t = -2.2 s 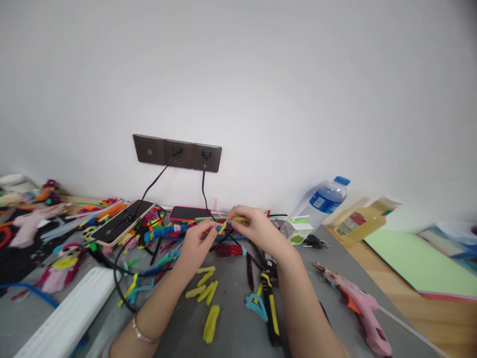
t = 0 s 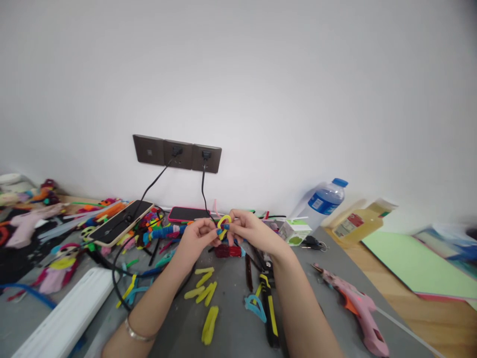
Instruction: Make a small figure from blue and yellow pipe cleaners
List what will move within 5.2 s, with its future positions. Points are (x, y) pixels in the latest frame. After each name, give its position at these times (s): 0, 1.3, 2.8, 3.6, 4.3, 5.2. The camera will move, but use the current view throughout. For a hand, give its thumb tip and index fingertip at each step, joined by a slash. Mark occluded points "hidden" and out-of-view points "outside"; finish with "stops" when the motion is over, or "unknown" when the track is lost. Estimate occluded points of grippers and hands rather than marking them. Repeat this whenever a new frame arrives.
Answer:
yellow pipe cleaner: (224, 220) (227, 216) (226, 233) (224, 226) (229, 228) (220, 231)
left hand: (223, 229)/(215, 231) (224, 229)/(220, 228) (222, 233)/(223, 236) (226, 231)/(222, 230) (229, 236)/(225, 232) (226, 236)/(217, 234)
right hand: (223, 226)/(228, 229) (231, 218)/(233, 221) (228, 221)/(229, 220) (224, 217)/(224, 219) (234, 215)/(234, 216) (272, 314)/(285, 281)

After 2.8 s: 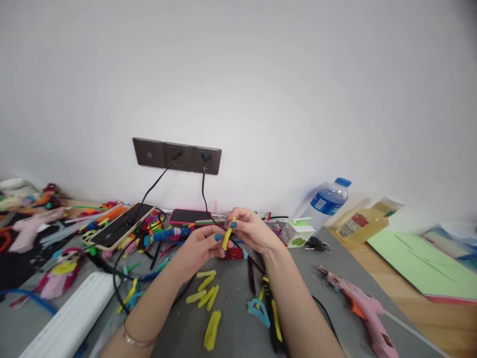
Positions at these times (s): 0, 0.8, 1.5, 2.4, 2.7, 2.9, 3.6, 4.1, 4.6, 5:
yellow pipe cleaner: (227, 236) (225, 228) (230, 230) (221, 234) (221, 234) (218, 231) (226, 229) (231, 231) stops
black and yellow wire cutters: (268, 290) (268, 290) (268, 290) (268, 290) (282, 290) (296, 294) (321, 322) (260, 290) (254, 277) (255, 281)
left hand: (223, 236)/(224, 238) (227, 234)/(223, 233) (230, 238)/(226, 235) (227, 238)/(218, 237) (223, 238)/(217, 236) (222, 237)/(216, 235) (229, 239)/(230, 237) (232, 240)/(235, 240) stops
right hand: (228, 224)/(230, 222) (224, 219)/(225, 222) (235, 217)/(235, 218) (276, 318)/(288, 284) (292, 333)/(289, 283) (313, 334)/(300, 294) (350, 346)/(301, 336) (280, 315)/(247, 312) (270, 302)/(242, 299) (268, 308)/(246, 296)

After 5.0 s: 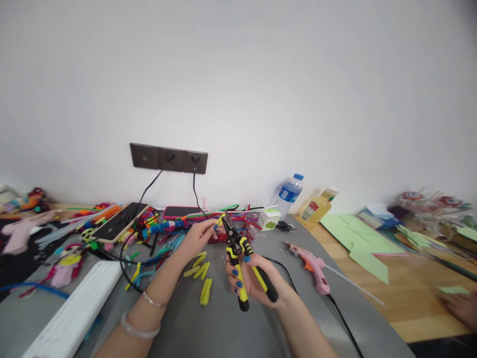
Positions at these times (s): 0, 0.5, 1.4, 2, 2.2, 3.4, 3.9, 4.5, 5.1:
yellow pipe cleaner: (220, 220) (221, 218) (215, 218) (216, 218) (213, 217) (214, 216) (212, 215) (212, 220) (208, 218)
black and yellow wire cutters: (237, 248) (242, 251) (266, 256) (266, 248) stops
left hand: (218, 226)/(224, 227) (214, 225)/(223, 222) (217, 225)/(218, 226) (217, 223)/(218, 227) (214, 220)/(217, 224) (201, 217)/(195, 231) (206, 229)/(201, 240) (211, 218)/(210, 223) (210, 215)/(208, 222)
right hand: (245, 261)/(231, 258) (254, 269)/(238, 266) (262, 264)/(267, 261) (244, 233)/(243, 225) (215, 211)/(213, 212) (217, 207)/(213, 202) (214, 207)/(214, 206) (214, 211)/(212, 208) (210, 210)/(209, 209)

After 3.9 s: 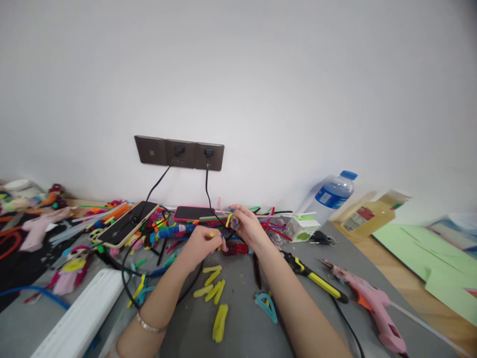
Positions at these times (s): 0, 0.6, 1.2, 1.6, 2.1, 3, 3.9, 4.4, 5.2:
yellow pipe cleaner: (228, 221) (228, 228) (223, 226) (221, 220) (218, 224) (214, 216) (218, 221) (217, 222) (212, 218)
left hand: (220, 240)/(214, 253) (227, 226)/(226, 232) (226, 223)/(223, 230) (221, 220)/(220, 226) (220, 220)/(216, 226) (215, 217)/(211, 220) (214, 224)/(216, 224) (212, 223)/(214, 224) (216, 218)/(216, 219)
right hand: (231, 211)/(230, 209) (230, 217)/(228, 212) (225, 217)/(224, 213) (223, 216)/(221, 211) (219, 225)/(211, 216) (219, 220)/(219, 212) (222, 218)/(223, 220) (222, 219)/(223, 220) (225, 214)/(224, 222)

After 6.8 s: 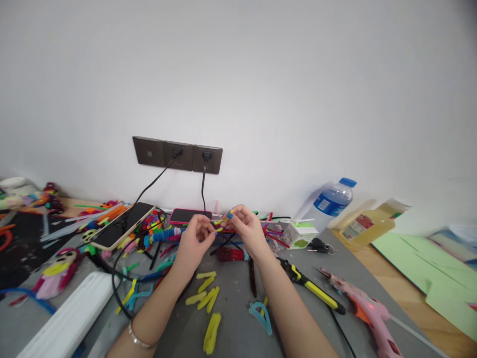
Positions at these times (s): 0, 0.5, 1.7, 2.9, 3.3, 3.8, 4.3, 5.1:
yellow pipe cleaner: (220, 225) (218, 227) (219, 231) (223, 243) (224, 245) (221, 235) (221, 240) (220, 242)
left hand: (214, 233)/(212, 225) (213, 233)/(216, 226) (215, 232)/(215, 230) (223, 241)/(222, 237) (224, 245)/(220, 242) (220, 234)/(218, 232) (221, 235)/(219, 236) (221, 235)/(215, 239)
right hand: (228, 213)/(231, 216) (224, 218)/(228, 221) (220, 228)/(222, 229) (221, 243)/(224, 239) (221, 242)/(227, 234) (223, 235)/(226, 230) (220, 234)/(222, 233) (218, 236)/(222, 237)

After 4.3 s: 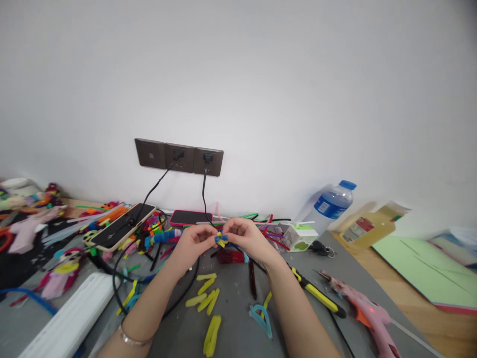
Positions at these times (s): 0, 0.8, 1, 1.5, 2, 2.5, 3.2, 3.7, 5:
yellow pipe cleaner: (221, 242) (221, 244) (221, 242) (215, 233) (214, 234) (217, 231) stops
left hand: (222, 237)/(219, 238) (222, 237)/(216, 241) (222, 236)/(217, 239) (213, 228)/(210, 229) (215, 229)/(211, 231) (214, 229)/(215, 227) (211, 226)/(208, 227) (211, 225)/(208, 226) (217, 232)/(213, 226)
right hand: (221, 235)/(223, 235) (219, 238)/(222, 239) (218, 237)/(221, 238) (218, 234)/(214, 230) (218, 230)/(220, 231) (224, 228)/(225, 231) (233, 215)/(227, 217) (232, 218)/(234, 200) (220, 228)/(224, 231)

